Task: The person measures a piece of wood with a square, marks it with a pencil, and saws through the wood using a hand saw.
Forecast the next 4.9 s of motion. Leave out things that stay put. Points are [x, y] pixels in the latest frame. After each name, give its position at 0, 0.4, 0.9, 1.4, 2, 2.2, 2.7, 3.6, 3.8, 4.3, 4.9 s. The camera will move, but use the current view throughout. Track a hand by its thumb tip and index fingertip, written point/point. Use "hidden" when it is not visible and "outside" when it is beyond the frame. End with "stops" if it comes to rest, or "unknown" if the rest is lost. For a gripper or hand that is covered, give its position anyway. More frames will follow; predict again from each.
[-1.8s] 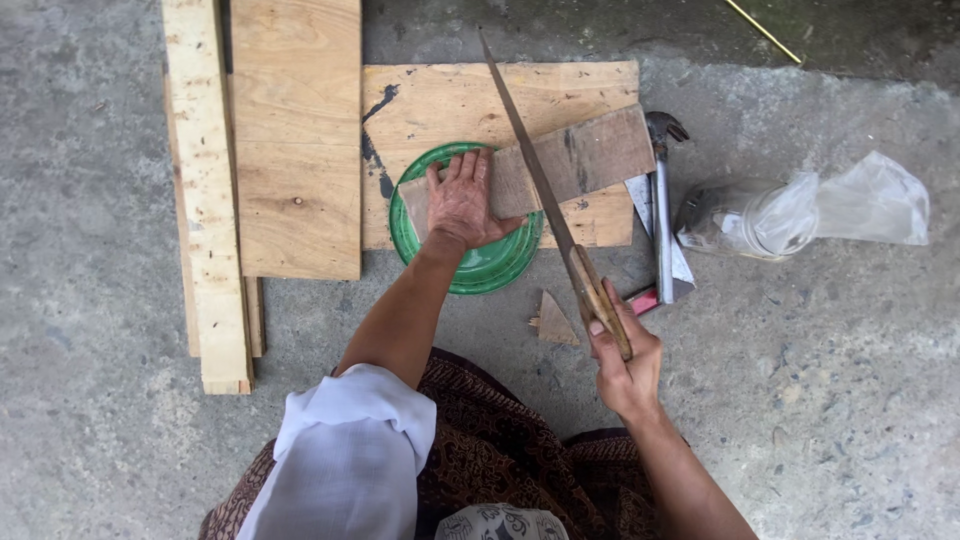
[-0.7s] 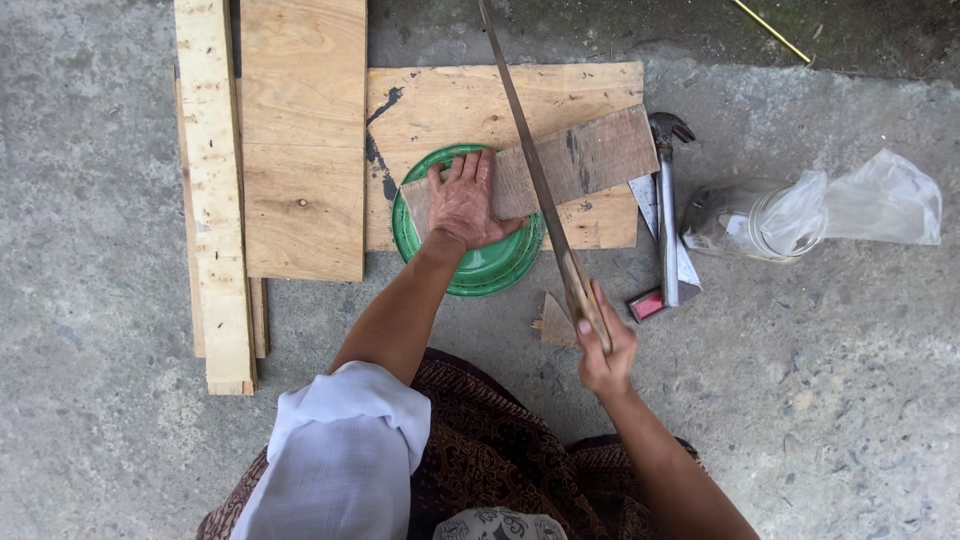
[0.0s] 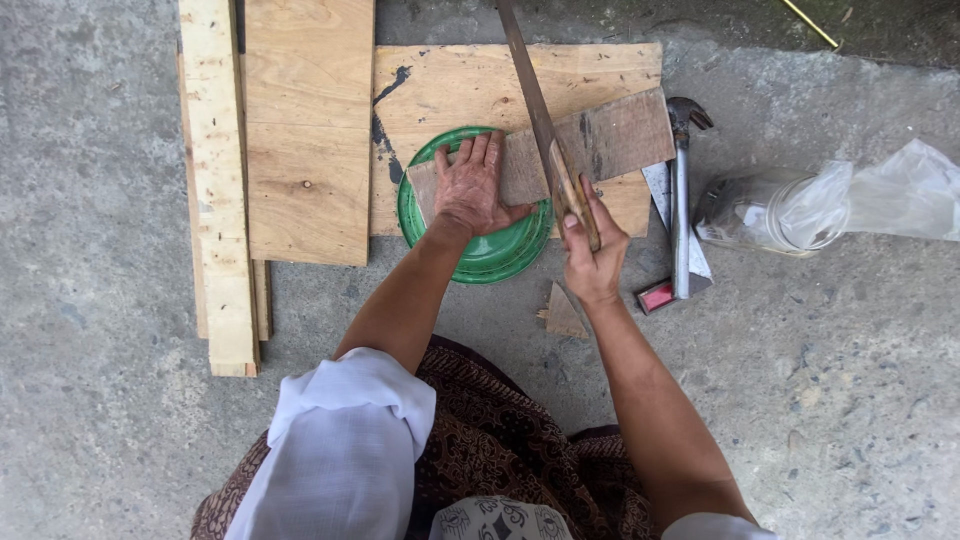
hand saw with wooden handle: [543, 127] [551, 152] [550, 150] [550, 153] [551, 153] [561, 191] [548, 133] [530, 140] [504, 142] [523, 140] [554, 218]
small brown wooden plank: [546, 156] [544, 155] [545, 160] [544, 159] [545, 153] [547, 151] [544, 151] [546, 164] [530, 159] [536, 172] [534, 172]
left hand: [532, 217]/[495, 127] [530, 216]/[496, 128] [531, 217]/[496, 130] [533, 216]/[496, 130] [533, 214]/[495, 124] [536, 212]/[496, 123] [537, 206]/[498, 121] [539, 218]/[494, 139] [525, 217]/[470, 145] [533, 226]/[492, 141] [531, 223]/[490, 142]
right hand: [574, 221]/[578, 188] [579, 254]/[580, 222] [578, 243]/[580, 209] [575, 255]/[584, 220] [582, 268]/[593, 232] [602, 316]/[606, 281] [574, 227]/[591, 187] [557, 243]/[568, 204] [545, 248]/[553, 207] [556, 238]/[566, 201] [606, 333]/[611, 294]

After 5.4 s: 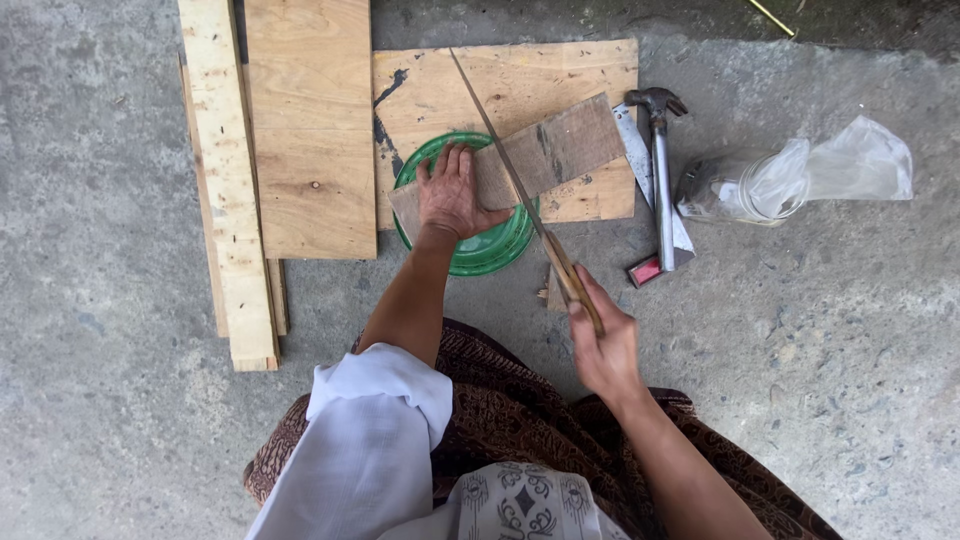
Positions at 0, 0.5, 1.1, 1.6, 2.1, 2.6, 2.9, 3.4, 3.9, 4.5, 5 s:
hand saw with wooden handle: [526, 202] [527, 201] [576, 142] [554, 183] [521, 183] [520, 179] [522, 185] [525, 173] [523, 154] [521, 183] [514, 149]
small brown wooden plank: [511, 168] [510, 168] [507, 162] [502, 163] [506, 157] [501, 156] [505, 158] [509, 160] [511, 158] [501, 146] [504, 151]
left hand: [509, 218]/[466, 144] [511, 219]/[465, 143] [507, 211]/[471, 133] [486, 179]/[474, 137] [483, 182]/[471, 139] [490, 192]/[470, 141] [489, 192]/[469, 143] [491, 190]/[474, 139] [495, 183]/[480, 137] [490, 182]/[470, 124] [492, 184]/[474, 133]
right hand: [580, 300]/[583, 265] [577, 292]/[575, 261] [584, 239]/[606, 200] [570, 274]/[590, 238] [561, 296]/[569, 258] [571, 300]/[574, 268] [566, 312]/[574, 278] [562, 277]/[563, 243] [551, 252]/[559, 213] [564, 297]/[575, 257] [552, 239]/[559, 197]

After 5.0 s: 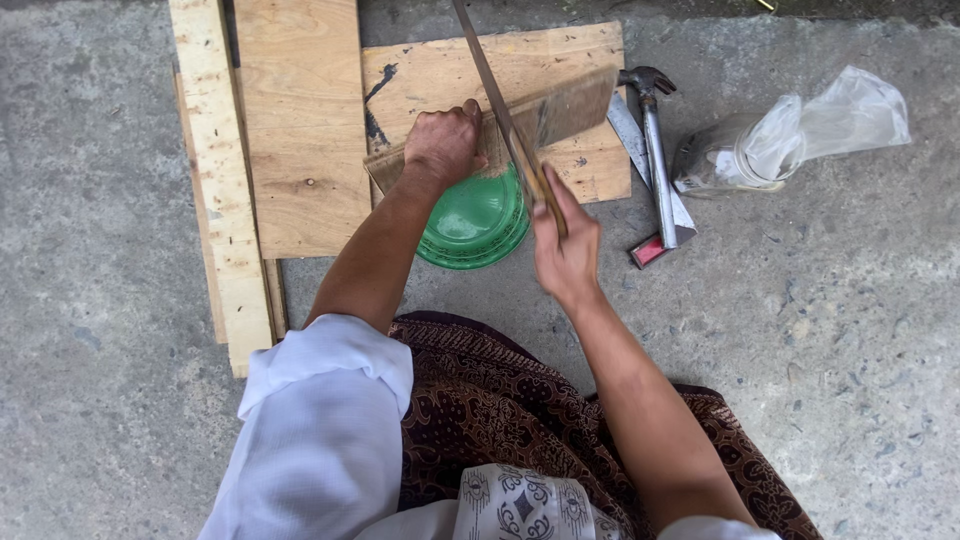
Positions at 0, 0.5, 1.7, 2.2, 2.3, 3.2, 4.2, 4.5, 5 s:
hand saw with wooden handle: [499, 112] [497, 103] [518, 160] [525, 181] [526, 175] [519, 169] [514, 161] [525, 149] [510, 161]
left hand: [484, 166]/[464, 116] [485, 165]/[464, 122] [478, 158]/[470, 119] [475, 161]/[456, 111] [474, 161]/[454, 112] [473, 163]/[456, 112] [468, 167]/[447, 112] [484, 171]/[465, 117] [494, 167]/[455, 146]
right hand: [541, 197]/[548, 163] [540, 186]/[551, 151] [568, 274]/[576, 236] [589, 303]/[598, 265] [597, 299]/[600, 263] [579, 284]/[578, 243] [573, 281]/[575, 240] [579, 277]/[582, 242] [557, 271]/[558, 245]

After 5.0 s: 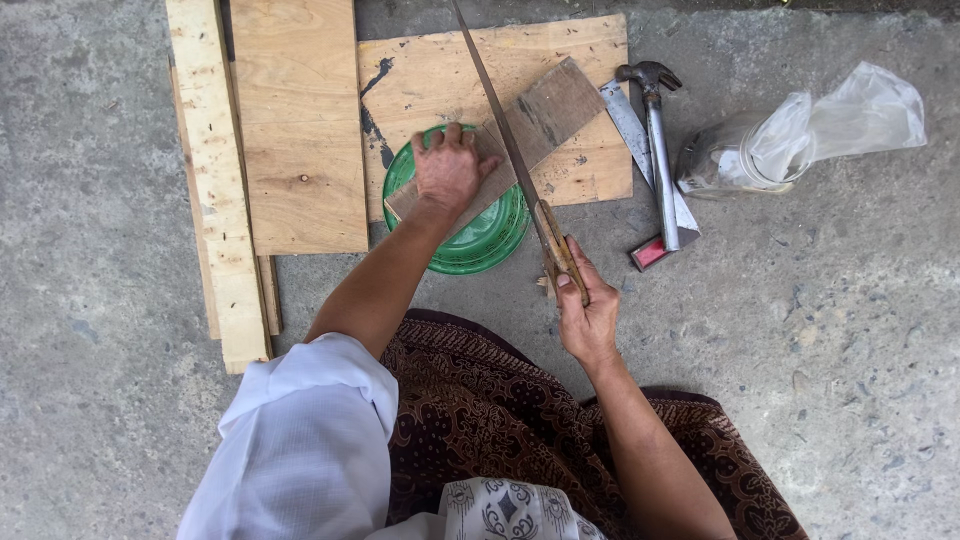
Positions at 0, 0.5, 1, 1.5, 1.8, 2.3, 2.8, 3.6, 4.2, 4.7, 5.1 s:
hand saw with wooden handle: [518, 162] [522, 160] [526, 161] [542, 193] [539, 191] [530, 166] [523, 161] [504, 118] [506, 113] [519, 133] [536, 183]
small brown wooden plank: [498, 145] [509, 140] [511, 143] stops
left hand: [502, 166]/[462, 143] [495, 210]/[484, 132] [500, 210]/[471, 126] [500, 206]/[469, 124] [500, 206]/[473, 126] stops
right hand: [564, 275]/[566, 248] [567, 269]/[576, 241] [583, 280]/[587, 245] [604, 314]/[608, 280] [596, 313]/[603, 278] [587, 278]/[589, 244] [580, 276]/[582, 239] [551, 203]/[551, 172] [556, 206]/[555, 172] [566, 228]/[569, 193] [597, 310]/[595, 280]

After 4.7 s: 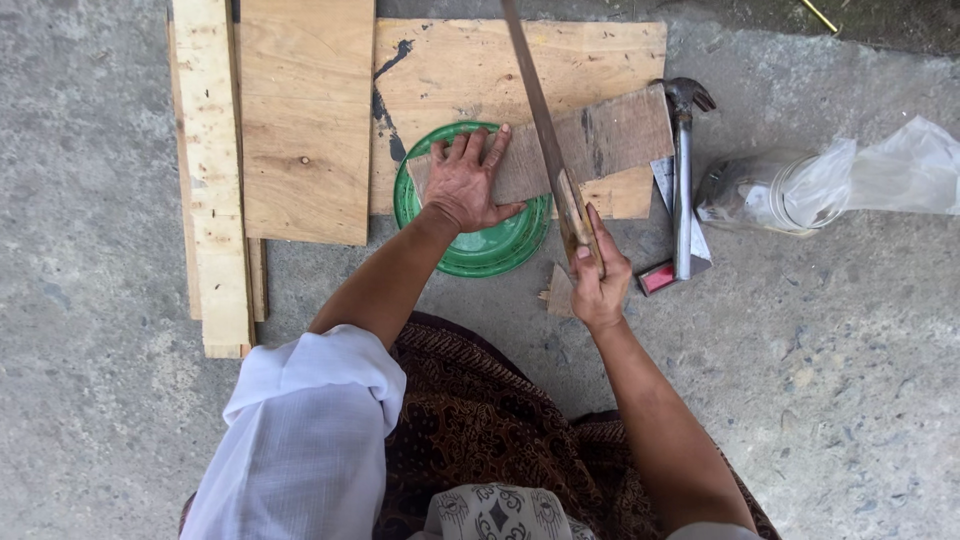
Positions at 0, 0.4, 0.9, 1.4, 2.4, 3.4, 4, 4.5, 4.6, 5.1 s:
hand saw with wooden handle: [547, 138] [558, 194] [561, 198] [563, 201] [556, 175] [550, 140] [571, 203] [561, 193] [556, 164] [557, 170]
right hand: [583, 246]/[590, 208] [605, 336]/[605, 303] [616, 328]/[616, 292] [617, 323]/[615, 287] [607, 312]/[606, 276] [582, 253]/[591, 210] [622, 331]/[624, 292] [608, 317]/[605, 282] [595, 281]/[597, 249] [601, 308]/[601, 273]

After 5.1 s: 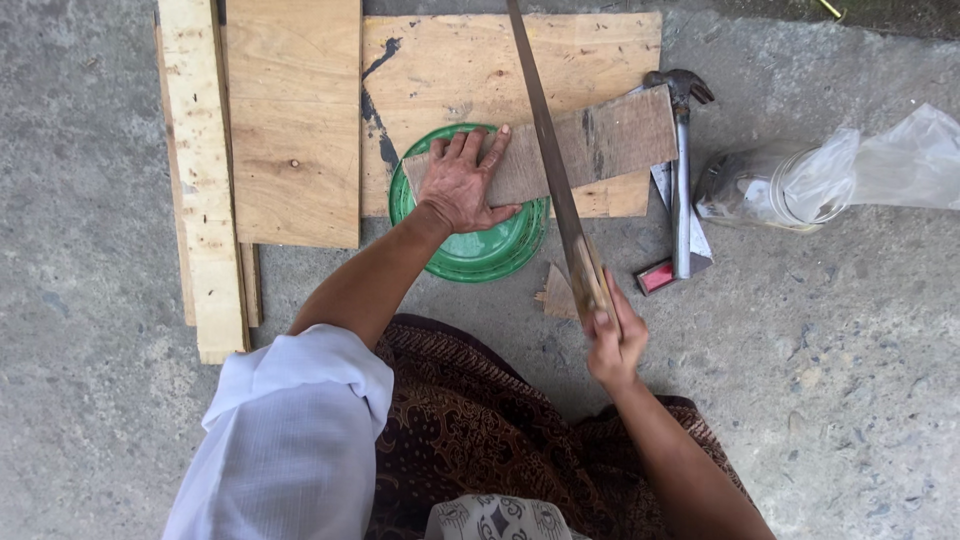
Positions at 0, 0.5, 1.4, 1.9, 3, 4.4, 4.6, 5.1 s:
hand saw with wooden handle: [555, 172] [554, 171] [547, 160] [541, 133] [542, 138] [629, 173] [631, 167] [633, 138]
small brown wooden plank: [543, 153] [543, 156] [539, 153] [540, 151] [540, 139] [529, 137] [541, 188] [549, 221]
left hand: [515, 213]/[504, 126] [516, 216]/[505, 130] [511, 211]/[500, 125] [513, 209]/[503, 122] [515, 201]/[498, 113] [494, 185]/[475, 135] [507, 212]/[505, 194] [522, 234]/[510, 212]
right hand: [604, 311]/[603, 276] [606, 314]/[602, 280] [589, 294]/[590, 260] [585, 250]/[589, 214] [591, 265]/[594, 230] [552, 292]/[587, 258] [556, 269]/[593, 247] [586, 238]/[585, 235]

